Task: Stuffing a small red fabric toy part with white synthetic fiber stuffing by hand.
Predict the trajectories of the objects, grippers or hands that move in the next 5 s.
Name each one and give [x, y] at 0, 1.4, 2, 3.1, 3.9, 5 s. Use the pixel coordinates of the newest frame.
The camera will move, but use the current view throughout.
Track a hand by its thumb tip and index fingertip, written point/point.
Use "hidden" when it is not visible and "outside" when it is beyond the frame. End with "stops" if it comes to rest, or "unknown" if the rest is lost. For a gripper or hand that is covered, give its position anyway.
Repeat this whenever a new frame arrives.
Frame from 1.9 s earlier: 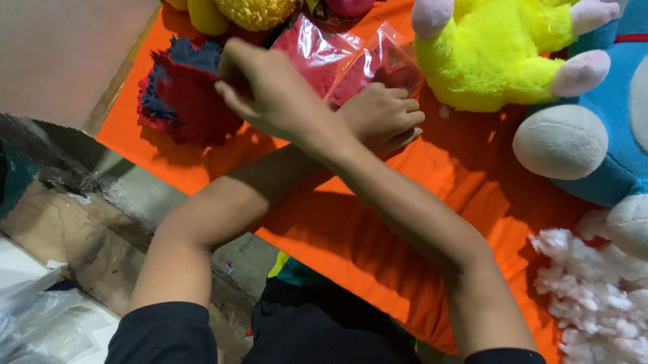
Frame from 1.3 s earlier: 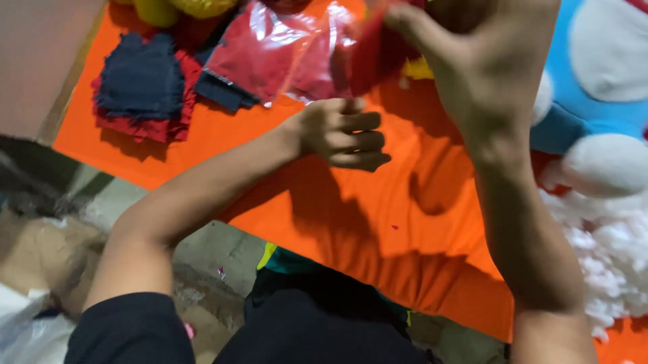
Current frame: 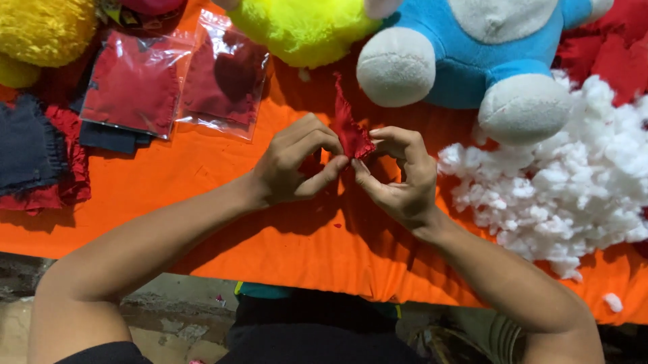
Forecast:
small red fabric pouch: [349, 129] [340, 164] [335, 172] [346, 184] [336, 182] [335, 206]
tuft of white fiber stuffing: hidden hidden hidden hidden [359, 151] [340, 150]
left hand: [349, 159]/[343, 154] [335, 162]/[347, 174] [329, 160]/[342, 156] [331, 176]/[342, 169] [335, 168]/[342, 151] [325, 173]/[339, 178]
right hand: [356, 159]/[377, 128] [354, 164]/[346, 176] [348, 171]/[351, 170] [436, 174]/[438, 141] [365, 148]/[380, 142] [343, 186]/[343, 175]

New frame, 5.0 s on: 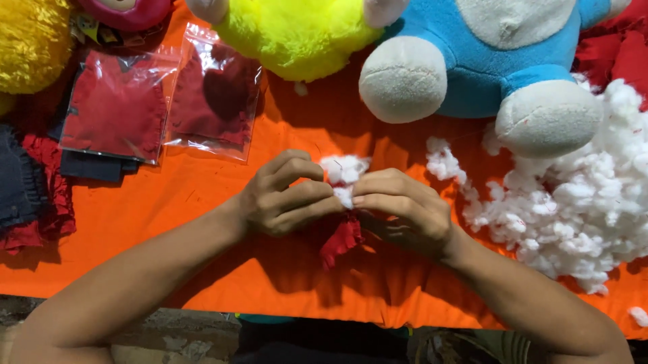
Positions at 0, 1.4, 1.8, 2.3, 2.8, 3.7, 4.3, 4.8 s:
small red fabric pouch: [341, 237] [336, 206] [338, 217] [341, 221] [341, 219] [305, 162] [333, 196] [327, 174]
tuft of white fiber stuffing: [344, 174] [333, 156] [333, 156] [334, 157] [334, 156] [330, 142] [344, 151] [357, 159]
left hand: [329, 202]/[344, 204] [332, 209]/[351, 180] [341, 219]/[358, 192] [340, 222]/[361, 195] [343, 218]/[362, 193] [279, 147]/[297, 146] [328, 178]/[330, 188] [315, 156]/[319, 172]
right hand: [348, 213]/[349, 202] [354, 192]/[359, 210] [333, 236]/[344, 226] [325, 229]/[346, 222] [340, 219]/[357, 223] [351, 187]/[333, 158] [368, 171]/[356, 175] [390, 181]/[373, 173]

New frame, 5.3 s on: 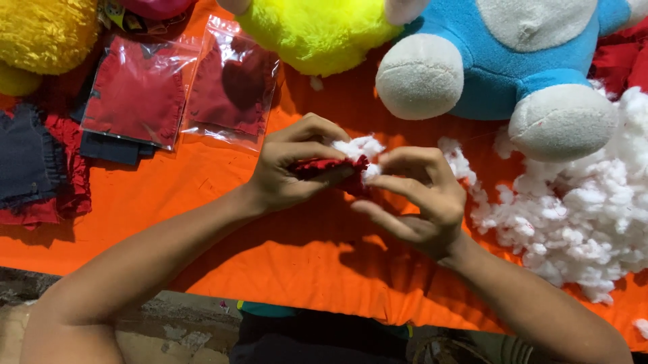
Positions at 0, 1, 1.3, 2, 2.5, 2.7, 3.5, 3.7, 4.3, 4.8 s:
small red fabric pouch: [337, 171] [351, 225] [344, 238] [346, 221] [341, 213] [344, 218] [349, 225] [344, 201] [356, 204] [363, 212]
tuft of white fiber stuffing: [359, 150] [351, 186] [349, 184] [350, 175] [352, 171] [353, 172] [345, 175] [344, 149] [347, 174] [352, 180]
left hand: [351, 168]/[348, 165] [358, 201]/[352, 203] [359, 202]/[359, 202] [358, 186]/[354, 192] [359, 176]/[353, 181] [360, 178]/[352, 183] [358, 195]/[349, 194] [345, 197]/[355, 169] [347, 207]/[344, 194] [353, 215]/[351, 202]
right hand: [359, 190]/[373, 178] [371, 204]/[371, 211] [371, 221]/[366, 223] [369, 200]/[364, 199] [366, 203]/[364, 196] [367, 204]/[357, 201] [356, 208]/[361, 197] [359, 211]/[364, 205] [360, 202]/[358, 204] [354, 218]/[369, 220]

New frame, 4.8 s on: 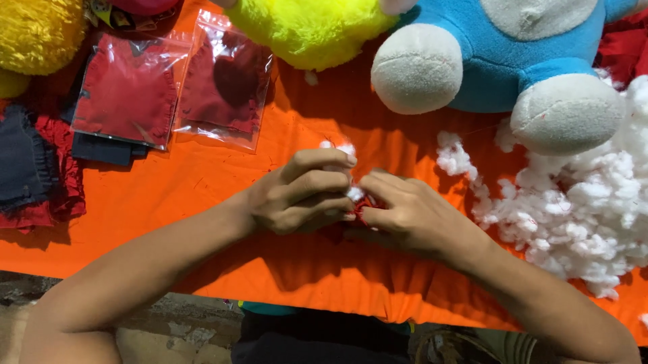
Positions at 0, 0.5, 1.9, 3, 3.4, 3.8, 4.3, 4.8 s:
small red fabric pouch: [360, 209] [347, 195] [354, 195] [356, 209] [354, 187] [339, 168] [365, 169] [359, 140]
tuft of white fiber stuffing: [348, 177] [333, 155] [327, 157] [378, 179] [351, 166] [325, 137] [261, 118] [311, 186]
small wad of white stuffing: hidden hidden hidden hidden hidden hidden [427, 190] [405, 207]
left hand: [350, 214]/[348, 200] [340, 185]/[337, 173] [342, 185]/[338, 183] [353, 213]/[349, 205] [347, 180]/[352, 166] [321, 150]/[327, 157] [288, 131]/[270, 143] [350, 175]/[345, 173]
right hand: [352, 216]/[368, 217] [348, 208]/[376, 214] [348, 211]/[372, 216] [378, 183]/[387, 163] [374, 173]/[377, 140] [420, 175]/[424, 180] [388, 183]/[399, 178] [372, 186]/[370, 191]

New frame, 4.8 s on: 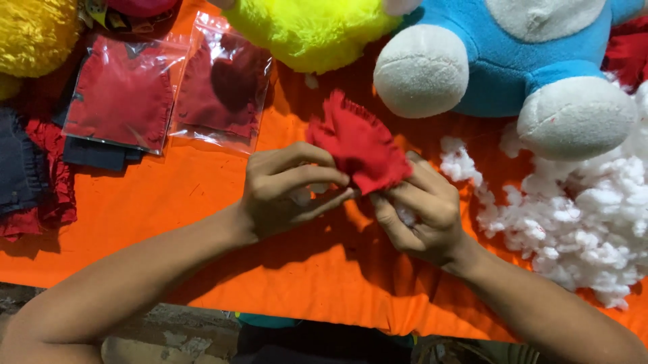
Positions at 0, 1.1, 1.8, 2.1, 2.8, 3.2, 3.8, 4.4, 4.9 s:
small red fabric pouch: [358, 145] [362, 155] [370, 163] [370, 159] [364, 168] [376, 170] [373, 168] [354, 187] [351, 196]
tuft of white fiber stuffing: [309, 192] [295, 188] [310, 212] hidden hidden hidden hidden [297, 177] [301, 198]
small wad of white stuffing: [407, 214] [376, 201] [355, 206] [363, 201] [367, 207] hidden hidden hidden hidden
left hand: [349, 181]/[345, 179] [346, 175]/[343, 174] [347, 197]/[349, 197] [348, 196]/[352, 196] [350, 207]/[360, 203] [355, 200]/[363, 196] [351, 205]/[365, 203] [345, 190]/[328, 131] [354, 207]/[330, 197]
right hand: [372, 192]/[371, 198] [379, 198]/[374, 181] [361, 202]/[374, 174] [365, 195]/[368, 192] [377, 188]/[378, 184] [372, 186]/[386, 189] [371, 186]/[382, 191] [382, 188]/[368, 177] [376, 191]/[384, 182]

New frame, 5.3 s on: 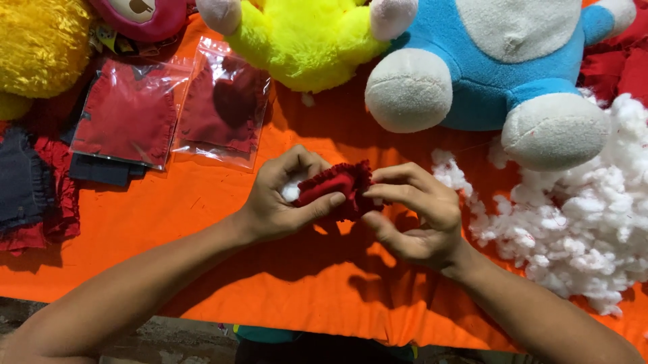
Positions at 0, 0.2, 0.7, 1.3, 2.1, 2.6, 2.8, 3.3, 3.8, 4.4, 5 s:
small red fabric pouch: [337, 188] [340, 186] [343, 195] [352, 211] [365, 208] [370, 212] [369, 210] [365, 213] [364, 209] [339, 137] [327, 157]
tuft of white fiber stuffing: [291, 191] [290, 195] [297, 200] [298, 205] [300, 211] [308, 186] [302, 186] [300, 183] [304, 204] [326, 198] [346, 193]
small wad of white stuffing: [379, 200] [382, 189] hidden hidden hidden hidden hidden hidden hidden [360, 128] [342, 152]
left hand: [342, 194]/[320, 185] [346, 197]/[343, 173] [350, 203]/[351, 179] [352, 207]/[352, 209] [339, 203]/[352, 183] [346, 204]/[356, 203] [339, 199]/[353, 196] [338, 195]/[355, 184] [341, 193]/[357, 187] [304, 156]/[316, 145] [343, 203]/[354, 171]
right hand: [366, 207]/[367, 190] [359, 206]/[376, 182] [363, 202]/[363, 214] [347, 215]/[364, 227] [355, 222]/[365, 232] [339, 218]/[344, 218] [335, 221]/[343, 218] [339, 224]/[362, 229] [351, 210]/[368, 222] [370, 209]/[390, 186] [361, 200]/[360, 190]

